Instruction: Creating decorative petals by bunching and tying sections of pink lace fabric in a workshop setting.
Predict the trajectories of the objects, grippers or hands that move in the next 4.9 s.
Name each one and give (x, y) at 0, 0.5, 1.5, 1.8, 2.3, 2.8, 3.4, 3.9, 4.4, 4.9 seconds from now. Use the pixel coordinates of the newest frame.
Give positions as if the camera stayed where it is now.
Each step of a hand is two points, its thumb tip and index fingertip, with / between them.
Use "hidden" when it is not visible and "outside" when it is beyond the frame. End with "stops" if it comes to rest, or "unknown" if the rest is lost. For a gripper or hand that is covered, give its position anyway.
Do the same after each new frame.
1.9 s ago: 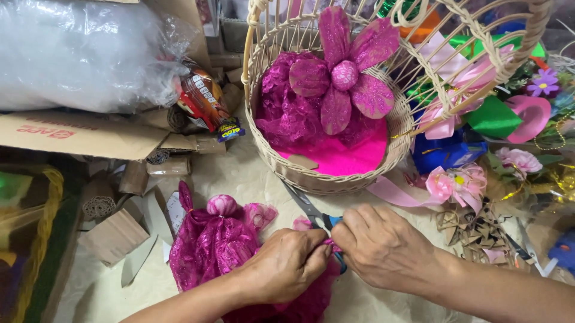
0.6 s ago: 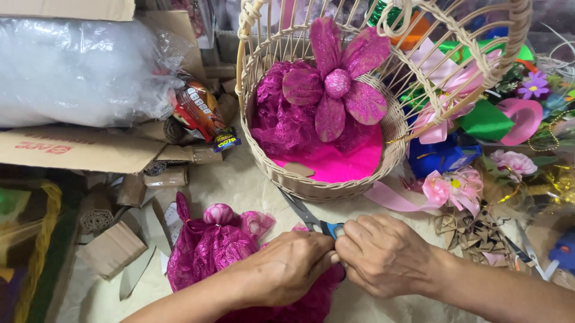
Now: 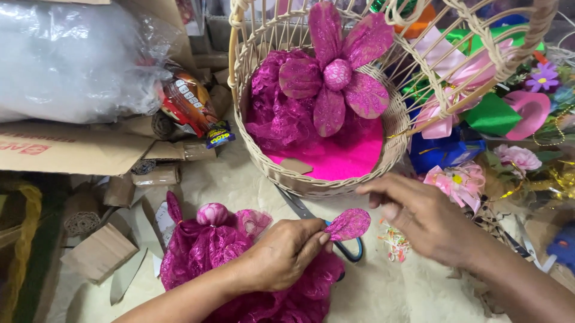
pink lace fabric: (247, 269) (250, 272) (250, 271) (253, 272) (256, 270) (258, 278) (259, 288) (256, 281) (259, 279) (262, 281)
small rubber band: hidden hidden hidden hidden hidden (368, 223) (363, 225) (358, 226) (321, 225) (335, 221)
left hand: (324, 236)/(323, 250) (332, 233)/(314, 246) (327, 229)/(321, 243) (328, 228)/(324, 242) (340, 237)/(335, 247) (334, 221)/(341, 235) (331, 219)/(331, 234) (336, 232)/(328, 237) (319, 206)/(326, 220) (326, 215)/(336, 223)
right hand: (384, 210)/(358, 193) (358, 216)/(358, 229) (393, 227)/(390, 218) (394, 222)/(393, 218) (343, 238)/(350, 245) (392, 214)/(388, 215) (360, 232)/(350, 192) (360, 240)/(352, 207) (341, 254)/(326, 239) (355, 234)/(350, 235)

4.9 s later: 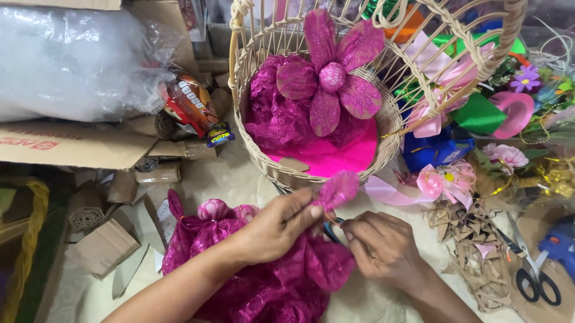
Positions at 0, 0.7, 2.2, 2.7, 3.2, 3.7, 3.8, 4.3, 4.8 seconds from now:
pink lace fabric: (261, 274) (257, 271) (252, 262) (249, 263) (254, 261) (249, 265) (253, 270) (249, 251) (254, 232)
small rubber band: (331, 217) (365, 206) hidden (309, 200) (322, 196) (334, 192) (332, 189) (287, 182) (306, 141)
left hand: (322, 210)/(332, 219) (318, 226)/(329, 216) (318, 210)/(325, 194) (307, 204)/(313, 186) (298, 176)/(292, 198) (319, 207)/(303, 202) (316, 204)/(298, 200) (301, 172)/(297, 165) (298, 149)/(302, 126)
right hand: (350, 229)/(346, 231) (383, 212)/(377, 210) (346, 196)/(346, 198) (318, 218)/(311, 211) (316, 217)/(314, 213) (349, 196)/(339, 170) (347, 197)/(339, 164) (333, 207)/(328, 165) (324, 127)/(318, 127)

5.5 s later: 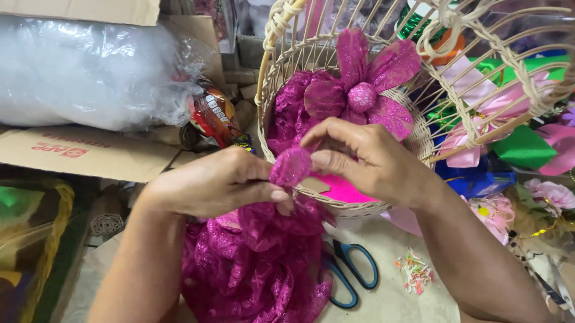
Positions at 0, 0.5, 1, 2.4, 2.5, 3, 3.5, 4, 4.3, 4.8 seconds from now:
pink lace fabric: (256, 247) (250, 243) (250, 231) (294, 223) (293, 223) (290, 229) (295, 214) (299, 214) (296, 231) (301, 219)
petal-shaped cardboard piece: (314, 185) (307, 181) (323, 186) hidden hidden (338, 98) hidden hidden hidden (350, 92)
left hand: (286, 199)/(291, 210) (278, 163)/(269, 182) (259, 143)/(284, 144) (280, 136)/(299, 161) (277, 144)/(306, 180) (294, 210)/(335, 178) (268, 144)/(287, 117) (235, 150)/(242, 139) (298, 204)/(311, 103) (300, 208)/(276, 202)
right hand: (314, 158)/(301, 149) (300, 182)/(313, 169) (328, 179)/(325, 175) (390, 117)/(379, 109) (387, 110)/(376, 106) (375, 94)/(336, 94) (361, 130)/(343, 116) (371, 135)/(363, 119) (350, 172)/(330, 174) (355, 126)/(343, 113)

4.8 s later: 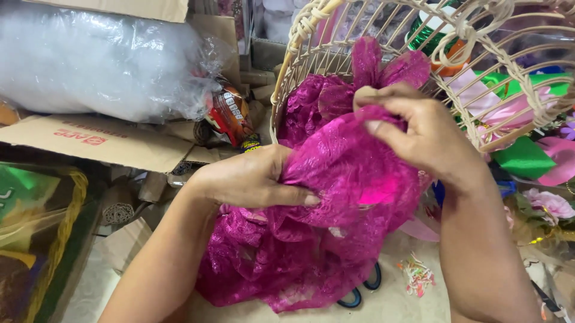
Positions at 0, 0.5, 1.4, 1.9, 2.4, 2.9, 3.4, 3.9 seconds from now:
petal-shaped cardboard piece: (366, 97) (292, 132) hidden hidden hidden hidden hidden hidden
left hand: (315, 204)/(292, 197) (303, 225)/(337, 215) (317, 167)/(340, 153) (302, 145)/(300, 135) (296, 116)/(277, 123) (309, 190)/(307, 167) (316, 193)/(305, 171) (294, 182)/(278, 176)
right hand: (368, 129)/(356, 116) (328, 119)/(297, 126) (319, 168)/(294, 169) (335, 160)/(321, 161) (340, 163)/(328, 162) (354, 158)/(343, 157) (398, 147)/(377, 146) (434, 117)/(415, 105)

